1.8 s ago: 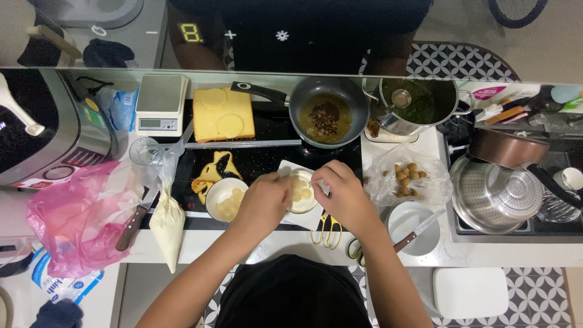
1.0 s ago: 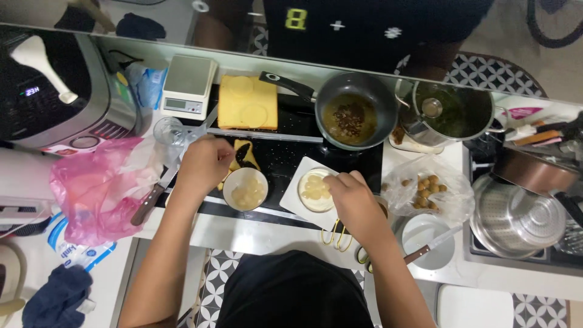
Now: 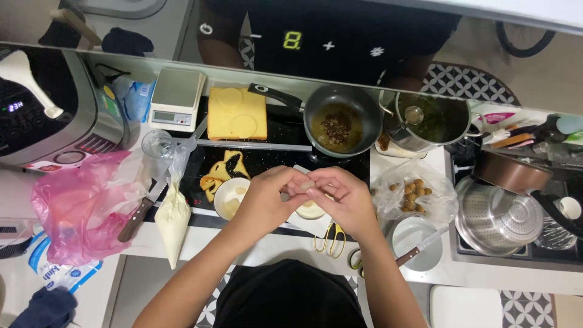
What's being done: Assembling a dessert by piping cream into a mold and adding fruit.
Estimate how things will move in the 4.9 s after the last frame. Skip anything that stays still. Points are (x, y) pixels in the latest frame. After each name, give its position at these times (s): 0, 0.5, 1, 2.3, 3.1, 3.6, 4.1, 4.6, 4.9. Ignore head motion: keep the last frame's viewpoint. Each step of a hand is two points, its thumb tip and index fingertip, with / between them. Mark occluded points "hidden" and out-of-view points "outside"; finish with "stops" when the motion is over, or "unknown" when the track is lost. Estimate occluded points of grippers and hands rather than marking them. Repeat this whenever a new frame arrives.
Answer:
pale peeled longan piece: (307, 185) (318, 188) hidden hidden hidden hidden hidden hidden hidden
left hand: (309, 195)/(306, 185) (318, 190)/(308, 188) (304, 210)/(302, 209) (304, 205)/(305, 194) (243, 167)/(243, 165) (231, 202)/(228, 199) (229, 202)/(230, 186) (231, 208)/(229, 198) (227, 204)/(221, 200)
right hand: (310, 194)/(311, 177) (327, 183)/(332, 176) (322, 202)/(323, 196) (318, 210)/(317, 204) (314, 204)/(319, 191) (317, 197)/(321, 183) (327, 191)/(326, 183) (230, 200)/(230, 192) (231, 201)/(236, 197)

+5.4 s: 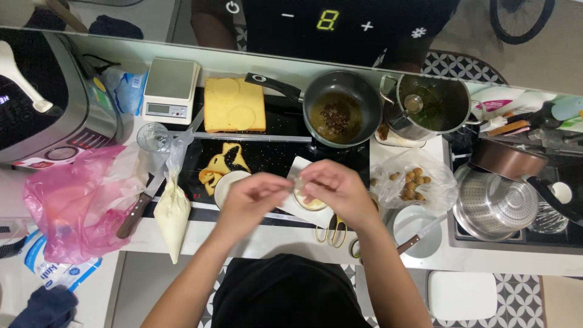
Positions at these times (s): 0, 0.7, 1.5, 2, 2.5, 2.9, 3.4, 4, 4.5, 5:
round yellow sponge cake slice: (242, 117) (242, 117) (242, 117) (242, 117) (225, 115) (248, 110) (311, 179) (301, 184) (298, 186) (299, 189)
left hand: (282, 192)/(286, 183) (329, 193)/(326, 188) (321, 192)/(322, 190) (291, 182)/(292, 180) (227, 107)/(214, 102) (252, 114)/(243, 106) (304, 177)/(300, 172) (282, 183)/(279, 175) (289, 206)/(289, 177) (289, 204)/(290, 177)
right hand: (308, 187)/(304, 180) (358, 181)/(355, 176) (327, 198)/(330, 174) (333, 203)/(324, 191) (332, 195)/(331, 182) (348, 187)/(349, 176) (323, 178)/(323, 166) (302, 191)/(303, 186) (297, 194)/(297, 186) (299, 201)/(296, 190)

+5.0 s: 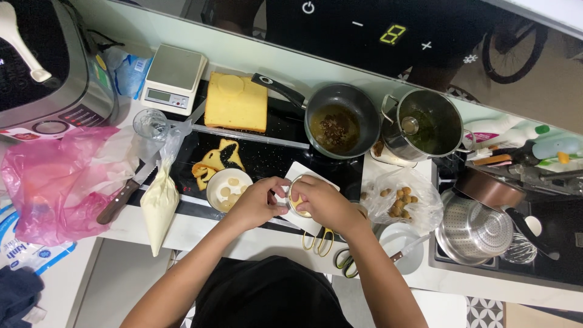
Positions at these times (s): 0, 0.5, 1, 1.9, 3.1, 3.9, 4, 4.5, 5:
round yellow sponge cake slice: (299, 200) (300, 201) (299, 202) (302, 201) (318, 193) hidden hidden hidden hidden
round yellow sponge cake slice: (230, 85) (230, 85) (230, 85) (230, 85) (244, 98) (324, 184) (324, 187) (330, 191) (306, 195)
left hand: (287, 213)/(290, 185) (286, 211)/(290, 185) (286, 210)/(289, 185) (285, 209)/(290, 185) (240, 94)/(234, 88) (306, 178)/(308, 174) (307, 184)/(309, 176) (307, 188)/(304, 181) (283, 198)/(288, 179)
right hand: (298, 211)/(297, 200) (300, 208)/(299, 198) (301, 208)/(300, 201) (310, 207)/(302, 199) (330, 200)/(331, 189) (329, 187)/(328, 174) (328, 188)/(330, 176) (323, 191)/(328, 181) (302, 205)/(305, 197)

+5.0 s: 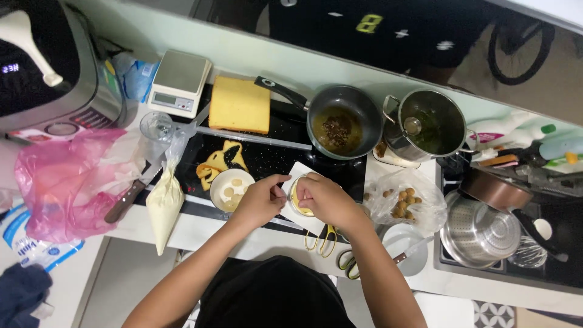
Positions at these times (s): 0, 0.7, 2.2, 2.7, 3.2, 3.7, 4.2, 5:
dark blue cloth: (22, 293) (22, 293) (22, 293) (22, 293) outside outside hidden hidden
piping bag of cream: (165, 203) (165, 203) (165, 203) (165, 203) (165, 203) (165, 203) (172, 219) (159, 211)
left hand: (282, 200)/(287, 181) (282, 208)/(292, 182) (304, 197)/(310, 178) (28, 230)/(19, 225) unknown
right hand: (300, 207)/(304, 199) (295, 206)/(296, 196) (316, 205)/(316, 184) (329, 196)/(368, 148) (39, 300)/(25, 279) (91, 307)/(54, 281) (206, 280)/(202, 268) (349, 200)/(349, 182)

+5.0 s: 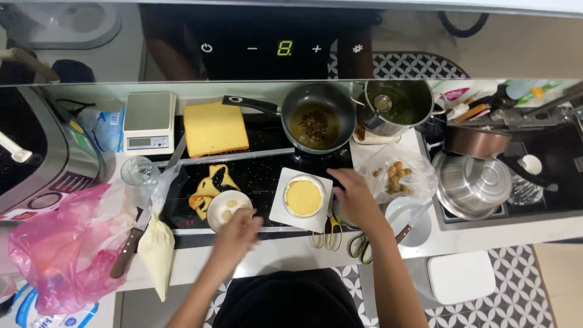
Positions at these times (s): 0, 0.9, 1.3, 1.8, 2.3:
left hand: (255, 219)/(252, 210) (278, 210)/(288, 185) (287, 236)/(289, 201) (281, 228)/(279, 200) (284, 213)/(280, 215)
right hand: (336, 186)/(332, 169) (317, 217)/(322, 169) (321, 215)/(321, 179) (320, 213)/(333, 179) (324, 183)/(324, 165)

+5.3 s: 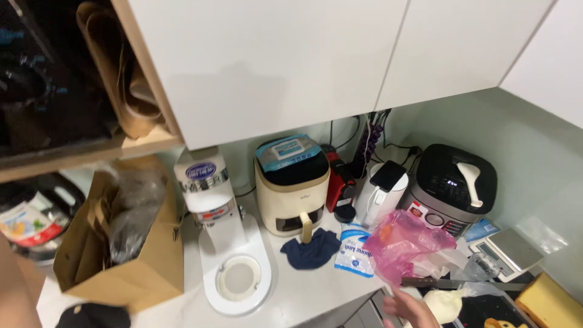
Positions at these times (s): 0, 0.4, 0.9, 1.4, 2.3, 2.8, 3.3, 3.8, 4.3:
white tape dispenser: hidden (349, 313) outside (372, 322) (250, 201) hidden hidden hidden hidden
right hand: (393, 321)/(405, 298) outside/(340, 291) outside/(346, 319) outside/(361, 308) (305, 231)/(300, 146) (331, 308)/(339, 270) outside outside outside

